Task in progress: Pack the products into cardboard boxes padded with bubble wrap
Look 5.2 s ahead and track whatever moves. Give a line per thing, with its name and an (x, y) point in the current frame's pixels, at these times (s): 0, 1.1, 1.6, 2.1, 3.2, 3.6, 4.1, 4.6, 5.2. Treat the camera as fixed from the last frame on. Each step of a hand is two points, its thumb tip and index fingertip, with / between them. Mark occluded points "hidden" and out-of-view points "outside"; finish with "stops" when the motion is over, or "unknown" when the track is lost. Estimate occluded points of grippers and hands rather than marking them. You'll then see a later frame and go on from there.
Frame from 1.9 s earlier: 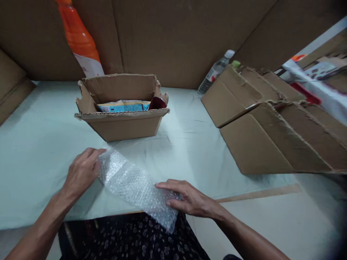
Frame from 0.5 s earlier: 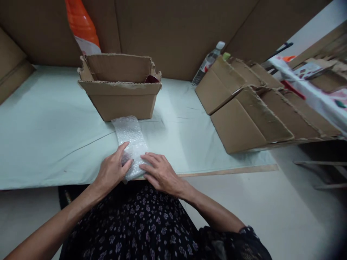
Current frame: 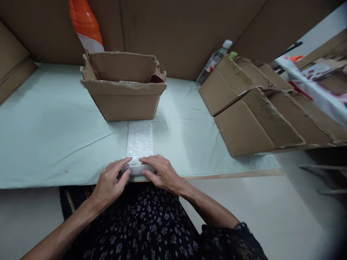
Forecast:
left hand: (129, 169)/(132, 159) (131, 167)/(134, 158) (130, 163)/(132, 153) (132, 160)/(135, 154) (132, 165)/(133, 155) (132, 159)/(134, 153) stops
right hand: (142, 170)/(138, 161) (145, 164)/(140, 158) (149, 161)/(144, 154) (147, 162)/(142, 154) (145, 162)/(141, 156) (145, 163)/(141, 152) (145, 163)/(141, 153) (145, 162)/(142, 151) (145, 162)/(142, 154)

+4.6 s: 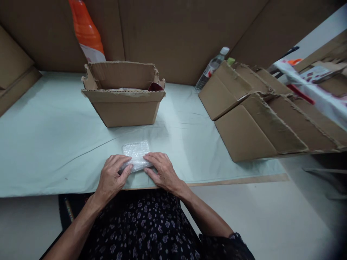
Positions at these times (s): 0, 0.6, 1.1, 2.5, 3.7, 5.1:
long bubble wrap strip: (137, 157) (136, 157) (137, 153) (130, 94) (158, 108) (158, 108)
cardboard box with blue and white packets: (125, 97) (125, 97) (125, 97) (125, 97) (158, 107) (211, 94)
left hand: (131, 164)/(132, 160) (131, 166)/(131, 159) (128, 159)/(129, 151) (128, 145)/(132, 141) (132, 127)/(123, 114) (190, 118)/(192, 106)
right hand: (145, 168)/(141, 158) (145, 168)/(141, 160) (146, 158)/(144, 147) (141, 87)/(142, 92) (176, 122)/(178, 117) (204, 130)/(204, 121)

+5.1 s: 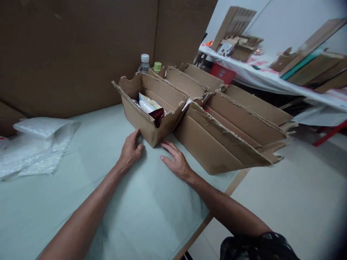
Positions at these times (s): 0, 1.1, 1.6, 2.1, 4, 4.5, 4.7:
short bubble wrap strip: hidden hidden hidden hidden (70, 202) (73, 253) (74, 254)
left hand: (142, 145)/(140, 129) outside unknown
right hand: (161, 155)/(157, 143) outside outside outside (89, 187)/(87, 173) (84, 253)/(85, 225) (98, 220)/(101, 191)

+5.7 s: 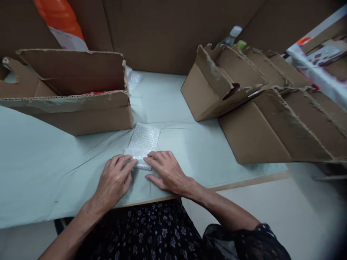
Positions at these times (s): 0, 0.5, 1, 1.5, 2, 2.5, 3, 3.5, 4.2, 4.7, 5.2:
cardboard box with red packets: (75, 95) (75, 95) (75, 95) (75, 95) (75, 95) (84, 98) (77, 97) (70, 92) (130, 100) (114, 131) (216, 154)
short bubble wrap strip: (142, 147) (145, 155) (142, 159) (141, 162) (144, 167) (118, 78) (85, 109) (87, 94) stops
left hand: (128, 169)/(137, 161) (135, 162)/(138, 157) (133, 164)/(137, 159) (133, 164)/(131, 143) (111, 152)/(112, 140) (73, 134)/(75, 127) (74, 132)/(74, 127) (56, 137)/outside (102, 133)/(93, 118) unknown
right hand: (147, 170)/(144, 159) (150, 172)/(146, 163) (152, 165)/(148, 156) (151, 166)/(146, 161) (152, 165)/(147, 162) (138, 81)/(135, 83) (104, 102)/(105, 110) (116, 74)/(108, 78) (153, 123)/(155, 116) (158, 163)/(167, 111) (217, 185)/(262, 172)

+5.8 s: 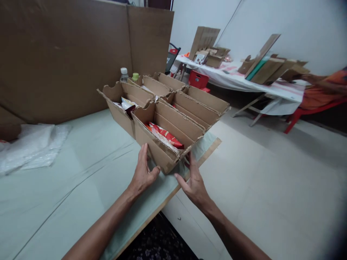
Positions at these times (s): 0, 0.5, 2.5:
left hand: (158, 166)/(146, 143) (144, 210)/(149, 189) (132, 200)/(137, 195)
right hand: (176, 171)/(190, 150) (162, 194)/(158, 188) (155, 138)/(153, 137)

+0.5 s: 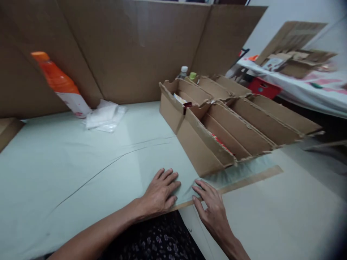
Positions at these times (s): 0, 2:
left hand: (173, 200)/(181, 185) (175, 184)/(179, 183)
right hand: (195, 195)/(191, 188) (206, 139)/(201, 138)

